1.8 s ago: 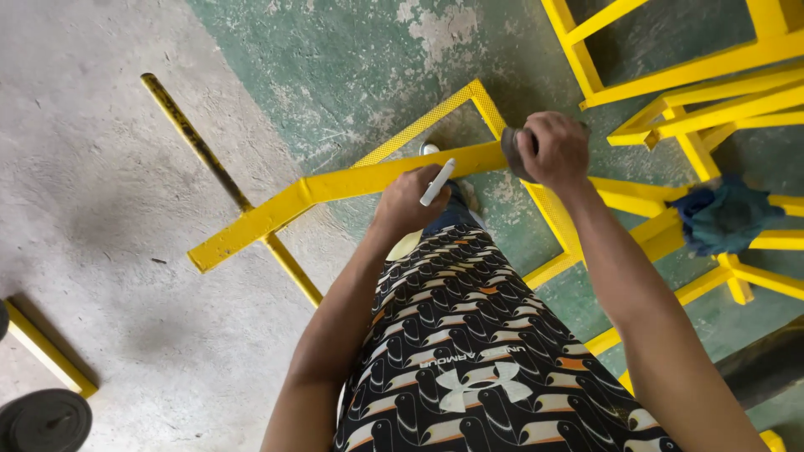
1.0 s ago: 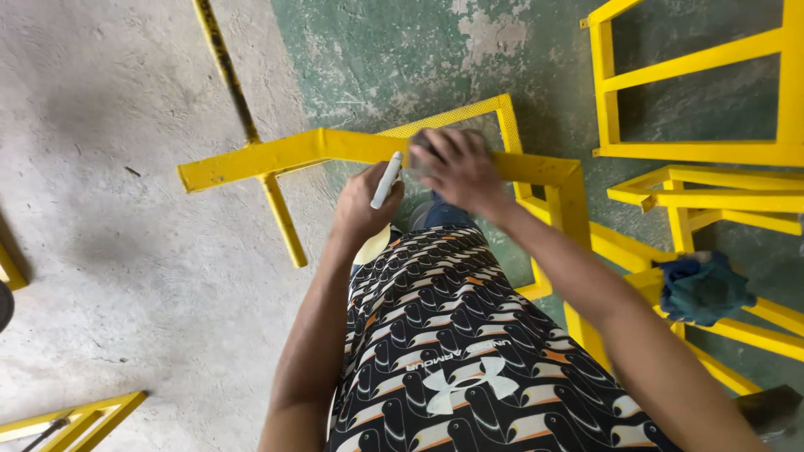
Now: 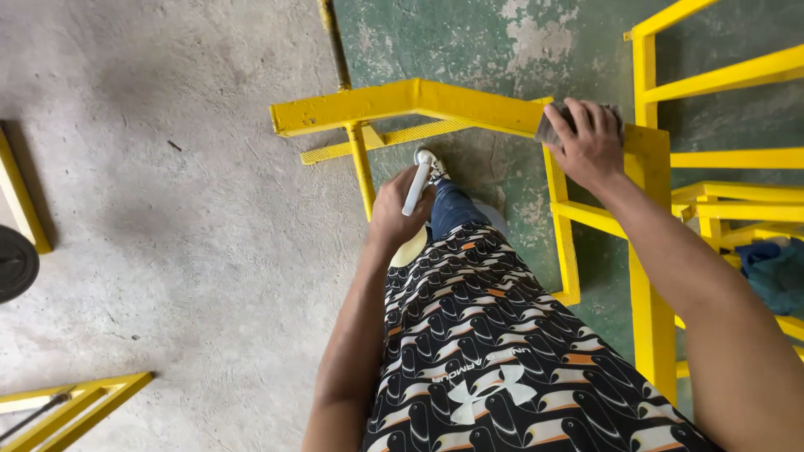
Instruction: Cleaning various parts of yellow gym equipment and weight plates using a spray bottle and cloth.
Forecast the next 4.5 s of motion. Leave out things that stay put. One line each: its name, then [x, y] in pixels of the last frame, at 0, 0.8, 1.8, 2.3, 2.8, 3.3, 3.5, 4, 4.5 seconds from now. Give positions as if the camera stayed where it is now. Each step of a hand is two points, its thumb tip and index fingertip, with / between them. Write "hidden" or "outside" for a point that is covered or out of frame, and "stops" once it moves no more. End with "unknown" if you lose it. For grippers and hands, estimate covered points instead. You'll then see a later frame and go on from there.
spray bottle with white nozzle: [411, 216] [391, 174] [374, 204] [355, 241] [332, 284] [327, 278] [325, 279] [320, 261] [281, 228]
gray-brown cleaning cloth: [575, 126] [470, 95] [311, 115] [365, 145] [364, 171] [376, 177] [373, 159] [364, 162] [324, 100]
left hand: [432, 188]/[424, 182] [398, 139]/[389, 136] [358, 170]/[350, 173] [345, 207]/[333, 202] [328, 253]/[318, 241] [328, 249]/[319, 235] [328, 250]/[320, 239] [324, 230]/[316, 221] [283, 196]/[274, 187]
right hand: [543, 146]/[541, 110] [462, 100]/[457, 70] [321, 129]/[286, 114] [373, 166]/[354, 157] [363, 200]/[351, 186] [368, 153]/[370, 154] [361, 140]/[368, 137] [358, 179]/[366, 150] [324, 127]/[285, 91]

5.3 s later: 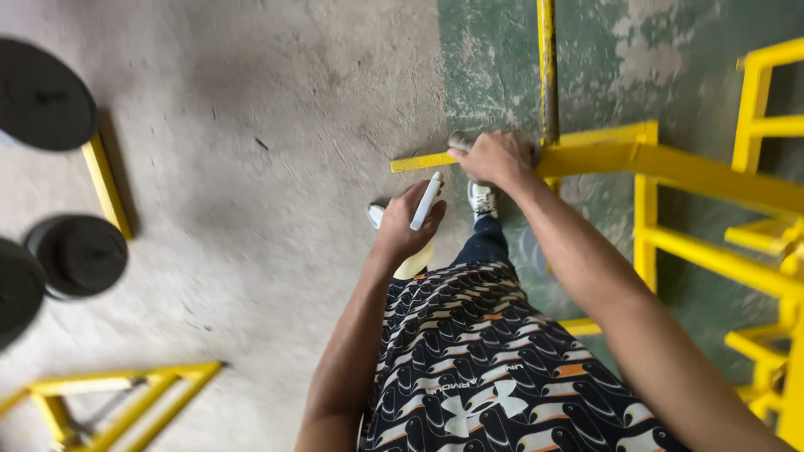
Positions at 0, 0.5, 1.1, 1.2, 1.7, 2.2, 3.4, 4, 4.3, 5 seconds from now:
spray bottle with white nozzle: [418, 229] [376, 215] [429, 119] [445, 93] [478, 29] outside outside outside outside outside
gray-brown cleaning cloth: [487, 147] [511, 160] [567, 116] [561, 114] [558, 116] [528, 101] [535, 83] [534, 100] [528, 56] [535, 37]
left hand: [442, 208]/[440, 185] [406, 197]/[407, 182] [465, 116]/[477, 90] [476, 95]/[491, 75] [502, 38]/[509, 32] outside outside [521, 4]/[532, 0] [519, 3]/outside outside
right hand: [452, 154]/[482, 159] [497, 158]/[499, 143] [581, 83]/[594, 88] [582, 80]/[579, 92] [585, 79]/[558, 105] [549, 58]/[520, 97] [517, 70]/[541, 57] [516, 81]/[539, 61] [512, 26]/[532, 31] [507, 13]/[532, 17]

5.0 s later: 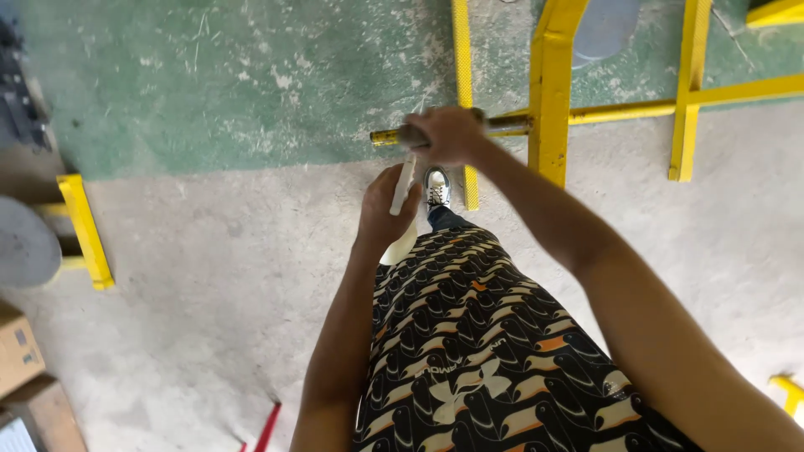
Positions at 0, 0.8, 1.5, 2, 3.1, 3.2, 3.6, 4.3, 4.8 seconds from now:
spray bottle with white nozzle: [400, 211] [437, 209] [516, 179] [543, 180] [533, 171] [533, 174] [539, 176] [514, 183] [458, 217]
gray-brown cleaning cloth: [435, 131] [547, 179] [564, 158] [615, 117] [573, 150] [559, 162] [538, 181] [559, 180] [496, 171]
left hand: [417, 187]/[412, 167] [469, 195]/[470, 184] [550, 167]/[548, 153] [580, 167]/[579, 151] [559, 150]/[556, 140] [562, 153]/[557, 142] [569, 160]/[564, 147] [538, 166]/[535, 145] [467, 191]/[456, 171]
right hand: [417, 161]/[414, 131] [528, 182]/[544, 146] [551, 166]/[572, 128] [605, 111]/[618, 108] [552, 141]/[574, 113] [551, 161]/[565, 136] [555, 149]/[524, 150] [550, 176]/[557, 149] [493, 179]/[483, 143]

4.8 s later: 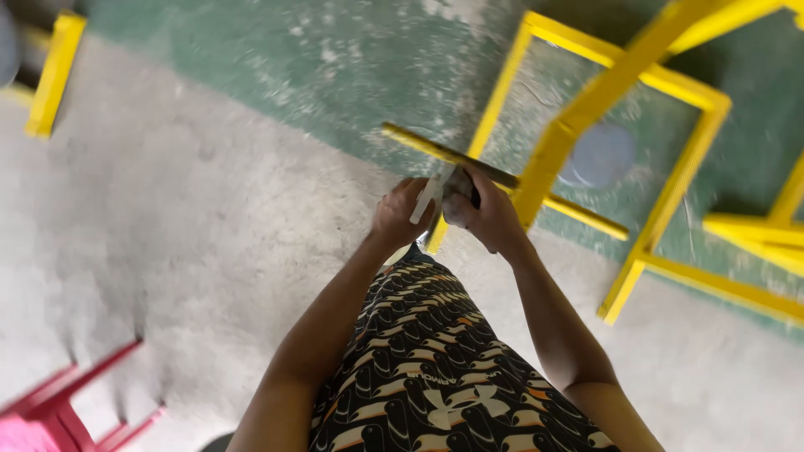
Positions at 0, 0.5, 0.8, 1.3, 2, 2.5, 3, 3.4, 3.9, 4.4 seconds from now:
spray bottle with white nozzle: [412, 221] [267, 329] [229, 422] outside outside outside outside outside outside outside
gray-brown cleaning cloth: [462, 196] [300, 285] [236, 368] outside outside outside outside outside outside outside
left hand: [431, 203]/[430, 182] [265, 303]/[249, 291] [216, 404]/[201, 399] outside outside outside outside outside outside outside
right hand: [457, 200]/[464, 168] [296, 292]/[279, 266] [228, 375]/[207, 355] outside outside outside outside outside outside outside

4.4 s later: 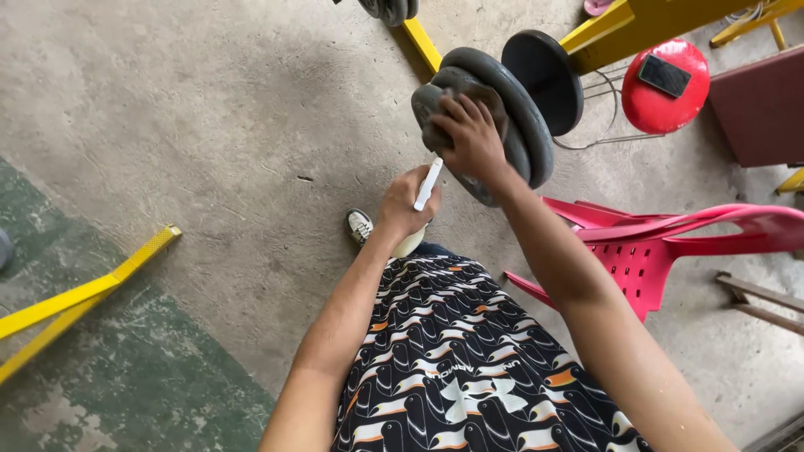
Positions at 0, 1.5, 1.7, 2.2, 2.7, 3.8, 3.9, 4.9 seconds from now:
spray bottle with white nozzle: [416, 210] [447, 196] [461, 190] [476, 197] [478, 191] [457, 208] [444, 214] [418, 237]
gray-brown cleaning cloth: [467, 117] [500, 131] [524, 160] [489, 74] [536, 134] [466, 91] [468, 113] [489, 174]
left hand: [435, 188]/[433, 174] [467, 171]/[461, 164] [481, 164]/[472, 154] [493, 170]/[482, 151] [495, 161]/[484, 148] [467, 178]/[453, 163] [453, 184]/[438, 170] [430, 212]/[426, 204]
right hand: [445, 149]/[435, 119] [484, 154]/[478, 129] [514, 182]/[505, 157] [484, 79]/[479, 57] [526, 151]/[524, 126] [441, 119]/[430, 98] [456, 162]/[444, 142] [480, 202]/[474, 176]

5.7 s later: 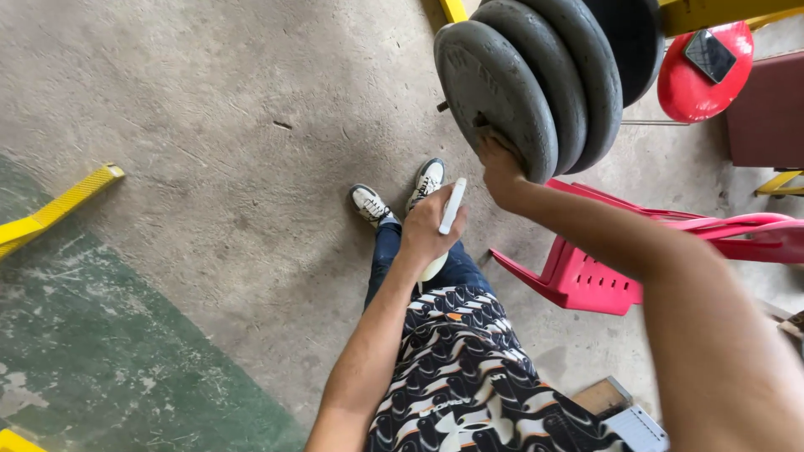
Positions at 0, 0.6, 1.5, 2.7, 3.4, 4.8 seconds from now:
spray bottle with white nozzle: [440, 231] [430, 237] [433, 226] [529, 232] [571, 225] [447, 230]
gray-brown cleaning cloth: [495, 138] [504, 156] [470, 42] [622, 143] [551, 160] [526, 92]
left hand: [463, 208]/[457, 193] [452, 214]/[447, 202] [454, 198]/[446, 193] [573, 216]/[570, 187] [597, 216]/[589, 191] [477, 204]/[468, 182]
right hand: [497, 179]/[492, 156] [507, 192]/[504, 169] [475, 106]/[462, 73] [619, 149]/[643, 127] [568, 160]/[558, 144] [510, 116]/[497, 77]

